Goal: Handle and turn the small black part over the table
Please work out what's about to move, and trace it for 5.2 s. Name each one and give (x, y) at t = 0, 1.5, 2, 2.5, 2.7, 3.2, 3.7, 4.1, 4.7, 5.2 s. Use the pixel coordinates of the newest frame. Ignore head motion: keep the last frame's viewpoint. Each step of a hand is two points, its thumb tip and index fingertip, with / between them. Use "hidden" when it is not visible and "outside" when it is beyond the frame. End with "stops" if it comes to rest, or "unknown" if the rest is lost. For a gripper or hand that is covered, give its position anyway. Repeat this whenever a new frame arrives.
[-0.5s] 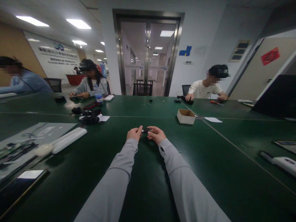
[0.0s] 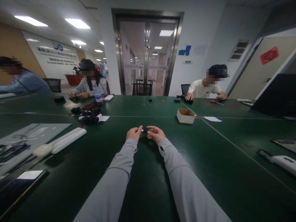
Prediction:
left hand: (142, 126)/(141, 134) (152, 130)/(154, 134) unknown

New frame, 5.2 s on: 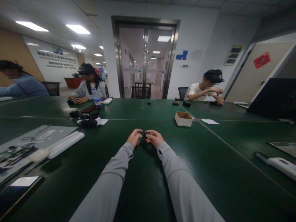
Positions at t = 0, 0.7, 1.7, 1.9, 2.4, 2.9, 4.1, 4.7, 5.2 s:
left hand: (141, 133)/(142, 132) (142, 133)/(143, 132) (141, 134)/(142, 130) (141, 134)/(142, 130) (141, 134)/(143, 130) (142, 134)/(143, 132) (140, 131)/(140, 136) (142, 132)/(140, 136) (135, 132)/(137, 140)
right hand: (146, 136)/(146, 132) (146, 136)/(146, 132) (146, 135)/(147, 132) (146, 135)/(147, 132) (146, 136)/(147, 132) (146, 135)/(147, 132) (146, 135)/(148, 133) (146, 135)/(147, 136) (142, 139)/(144, 139)

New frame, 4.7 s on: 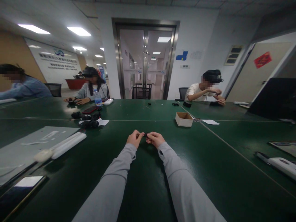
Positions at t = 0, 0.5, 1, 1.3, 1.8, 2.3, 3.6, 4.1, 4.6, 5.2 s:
left hand: (143, 133)/(141, 137) (136, 133)/(138, 140) (141, 133)/(142, 139) (142, 132)/(141, 143) (143, 134)/(143, 138) (141, 132)/(142, 139) (145, 135)/(144, 136) (141, 131)/(141, 141) (144, 134)/(143, 131) (144, 132)/(142, 136)

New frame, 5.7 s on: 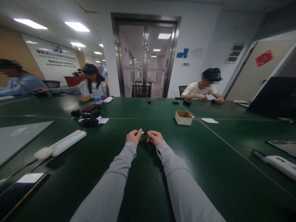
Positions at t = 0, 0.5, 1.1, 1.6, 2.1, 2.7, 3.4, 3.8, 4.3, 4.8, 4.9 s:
left hand: (141, 129)/(141, 136) (141, 129)/(140, 138) (144, 132)/(144, 130) (144, 131)/(143, 131) (144, 131)/(143, 133) (145, 134)/(144, 131) (144, 130)/(143, 133) (141, 128)/(140, 137) (146, 131)/(144, 130) (143, 128)/(142, 136) (143, 129)/(142, 135)

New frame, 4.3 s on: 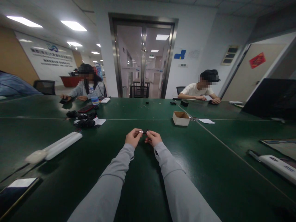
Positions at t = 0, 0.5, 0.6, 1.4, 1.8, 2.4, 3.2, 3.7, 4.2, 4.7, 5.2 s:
left hand: (143, 132)/(142, 131) (140, 129)/(139, 137) (140, 130)/(139, 136) (142, 132)/(140, 132) (142, 132)/(140, 132) (141, 133)/(141, 130) stops

